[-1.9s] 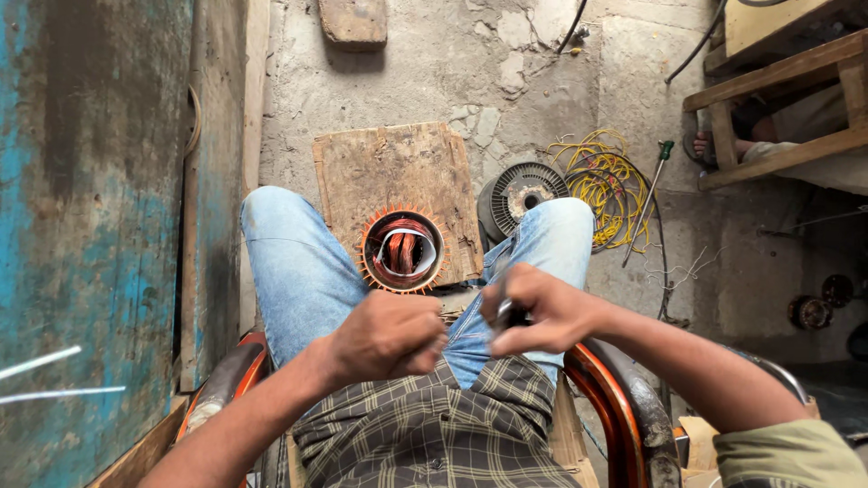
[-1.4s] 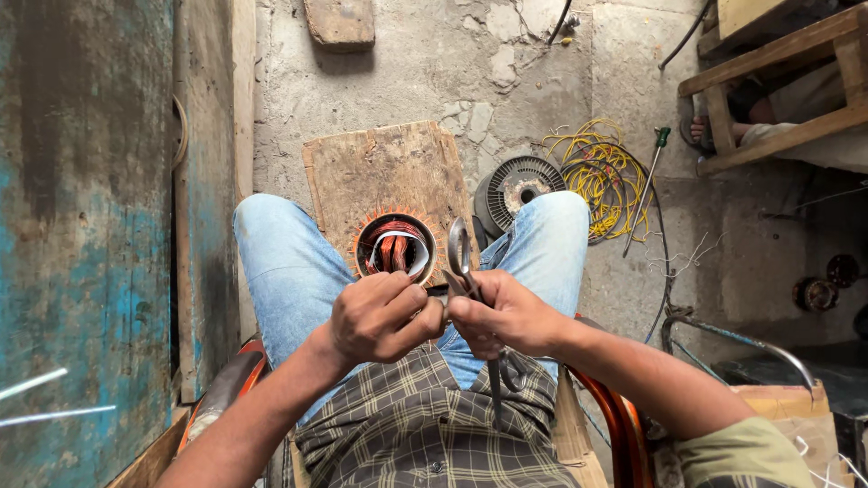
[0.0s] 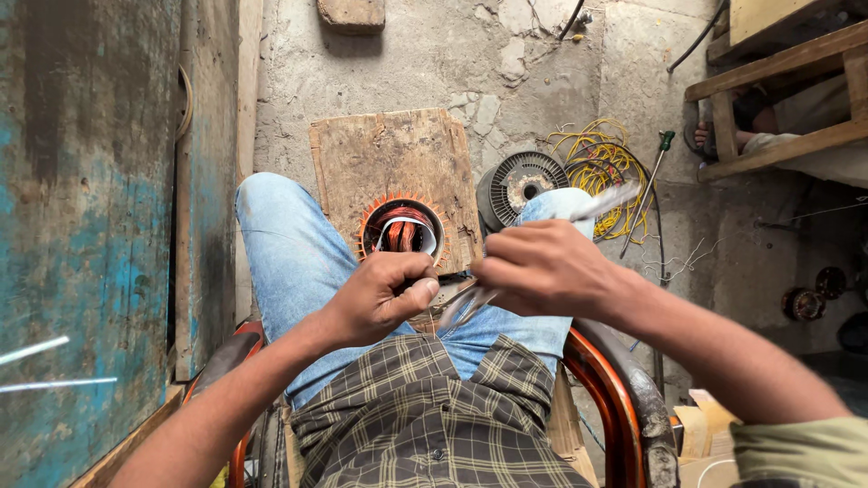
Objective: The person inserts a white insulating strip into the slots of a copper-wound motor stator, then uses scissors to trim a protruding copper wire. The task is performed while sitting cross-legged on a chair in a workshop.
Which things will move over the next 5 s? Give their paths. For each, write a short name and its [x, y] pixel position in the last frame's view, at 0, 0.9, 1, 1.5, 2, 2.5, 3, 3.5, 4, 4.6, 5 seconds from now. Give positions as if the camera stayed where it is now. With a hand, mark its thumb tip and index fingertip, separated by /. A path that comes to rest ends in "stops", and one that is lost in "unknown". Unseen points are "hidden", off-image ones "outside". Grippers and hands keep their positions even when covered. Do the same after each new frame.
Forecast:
large metal scissors: [529, 252] [521, 262] [515, 266] [501, 288] [539, 280] [518, 277] [481, 305] [523, 323] [494, 303] [515, 248] [537, 276]
thin copper wire: [454, 293] [451, 302] [449, 302] [457, 308] [443, 309] [452, 313] [449, 310] [446, 308] [444, 307] [440, 284] [442, 309]
left hand: [432, 286]/[413, 294] [440, 306]/[426, 312] [442, 309]/[427, 314] [442, 296]/[432, 299] [431, 308]/[420, 312] [436, 326]/[427, 324] [445, 316]/[440, 305] [429, 307]/[414, 320] [433, 292]/[420, 298] [436, 288]/[424, 306] [432, 295]/[419, 313]
right hand: [480, 288]/[487, 272] [477, 306]/[495, 291] [472, 309]/[489, 293] [474, 318]/[495, 302] [502, 309]/[519, 302] [482, 339]/[504, 310] [470, 314]/[473, 318] [482, 322]/[492, 295] [468, 305]/[467, 310] [466, 295]/[473, 281] [485, 344]/[513, 317]

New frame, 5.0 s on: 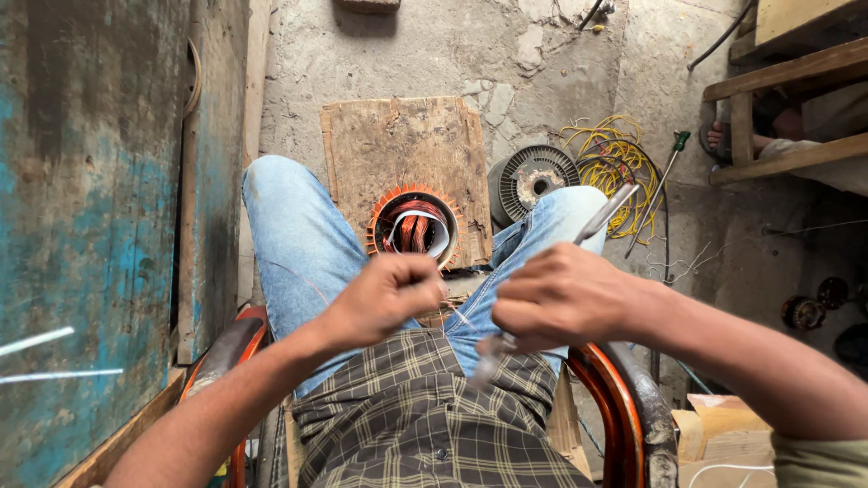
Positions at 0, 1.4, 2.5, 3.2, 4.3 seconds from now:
large metal scissors: [553, 278] [530, 310] [532, 284] [493, 294] [502, 305]
thin copper wire: [452, 306] [427, 283] [457, 307] [451, 295] [462, 300]
left hand: [442, 292]/[428, 309] [427, 284]/[413, 305] [434, 312]/[423, 319] [434, 294]/[423, 294] [454, 296]/[440, 295]
right hand: [496, 344]/[526, 318] [509, 282]/[517, 292] [490, 332]/[515, 309] [485, 278]/[492, 292] [480, 312]/[479, 321]

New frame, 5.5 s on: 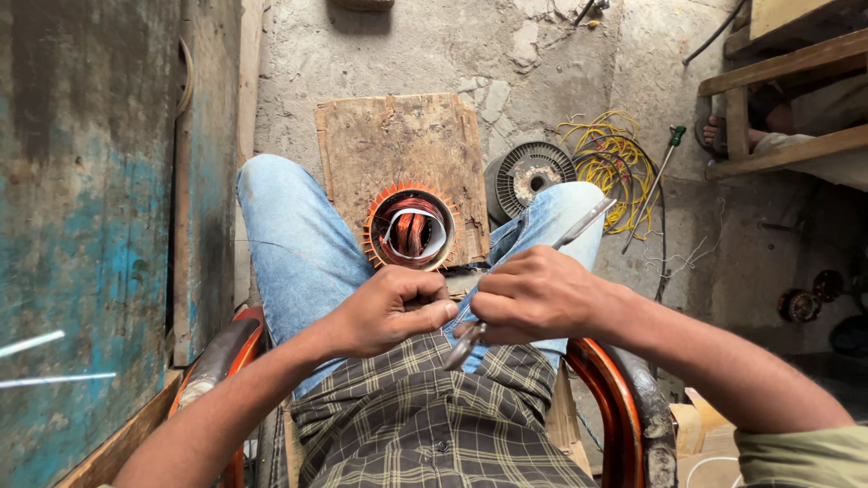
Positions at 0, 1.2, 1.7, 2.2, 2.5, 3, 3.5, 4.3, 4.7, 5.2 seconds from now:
large metal scissors: [526, 285] [462, 128] [437, 155] [448, 168] stops
thin copper wire: [460, 308] [423, 298] [428, 277] [424, 281] [451, 297] [406, 264] [429, 306] [435, 243] [428, 224] [434, 220]
left hand: [451, 310]/[438, 321] [408, 297]/[414, 298] [413, 280]/[422, 268] [417, 303]/[423, 277] [426, 319]/[437, 304] [402, 304]/[391, 257] [412, 312]/[406, 287] [419, 248]/[421, 239] [420, 229]/[416, 217] [426, 232]/[427, 218]
right hand: [473, 333]/[504, 309] [446, 119]/[451, 116] [424, 160]/[437, 147] [437, 313]/[436, 276] [462, 282]/[465, 273] [422, 282]/[421, 266] [447, 312]/[450, 299] [442, 244]/[448, 221] [440, 241]/[441, 231] [448, 248]/[436, 232]

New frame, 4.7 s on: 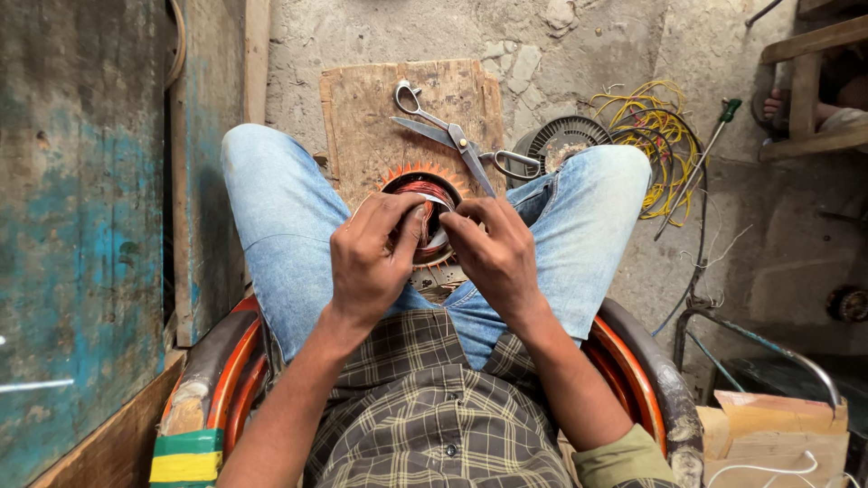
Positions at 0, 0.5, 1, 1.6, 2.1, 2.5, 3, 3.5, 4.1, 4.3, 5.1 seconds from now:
thin copper wire: [431, 206] [439, 202] [445, 207] stops
left hand: [421, 213]/[417, 198] [430, 215]/[431, 199] [436, 216]/[438, 205] [437, 213]/[433, 200] stops
right hand: [446, 226]/[447, 215] [455, 234]/[441, 216] [450, 216]/[451, 208] [452, 214]/[456, 205] [465, 212]/[458, 199] [474, 224]/[451, 199] [469, 218]/[452, 199] [454, 206]/[467, 203] [465, 211]/[451, 186] [469, 211]/[455, 196] [461, 218]/[449, 197]

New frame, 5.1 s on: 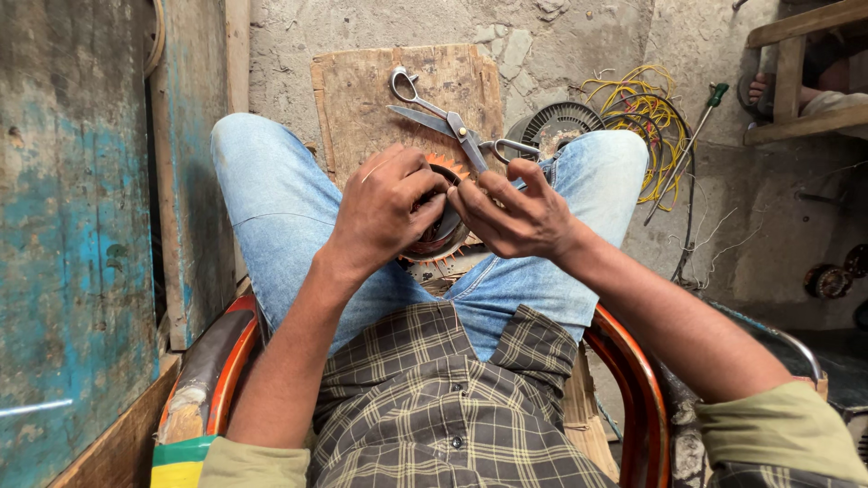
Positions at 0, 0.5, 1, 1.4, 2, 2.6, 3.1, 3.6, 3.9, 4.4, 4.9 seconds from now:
right hand: [464, 206]/[452, 184] [460, 206]/[458, 189] [467, 206]/[461, 186] [468, 201]/[462, 180] [455, 197]/[467, 198] [467, 204]/[458, 185] [470, 202]/[461, 184] [458, 197]/[466, 192] [456, 201]/[463, 188] [473, 206]/[456, 178] [457, 195]/[467, 186]

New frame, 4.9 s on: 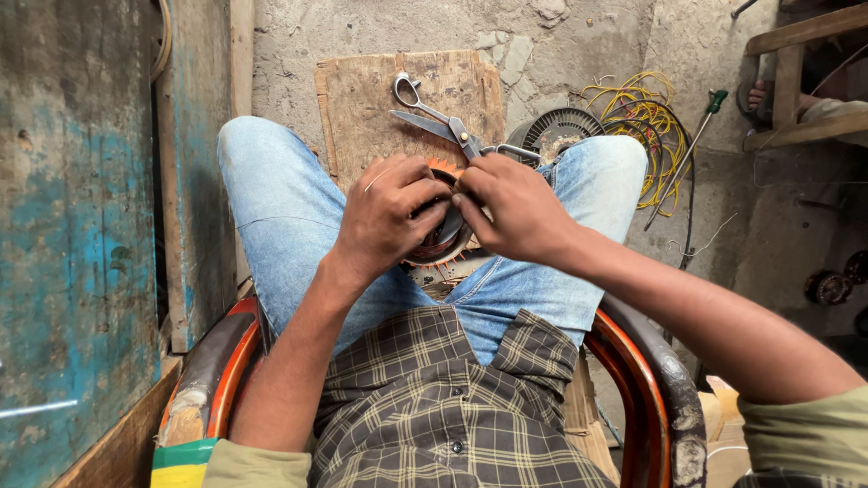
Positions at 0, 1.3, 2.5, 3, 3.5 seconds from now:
right hand: [460, 201]/[470, 193] [475, 216]/[459, 190] [461, 207]/[465, 200] [481, 215]/[463, 189] [461, 210]/[467, 207]

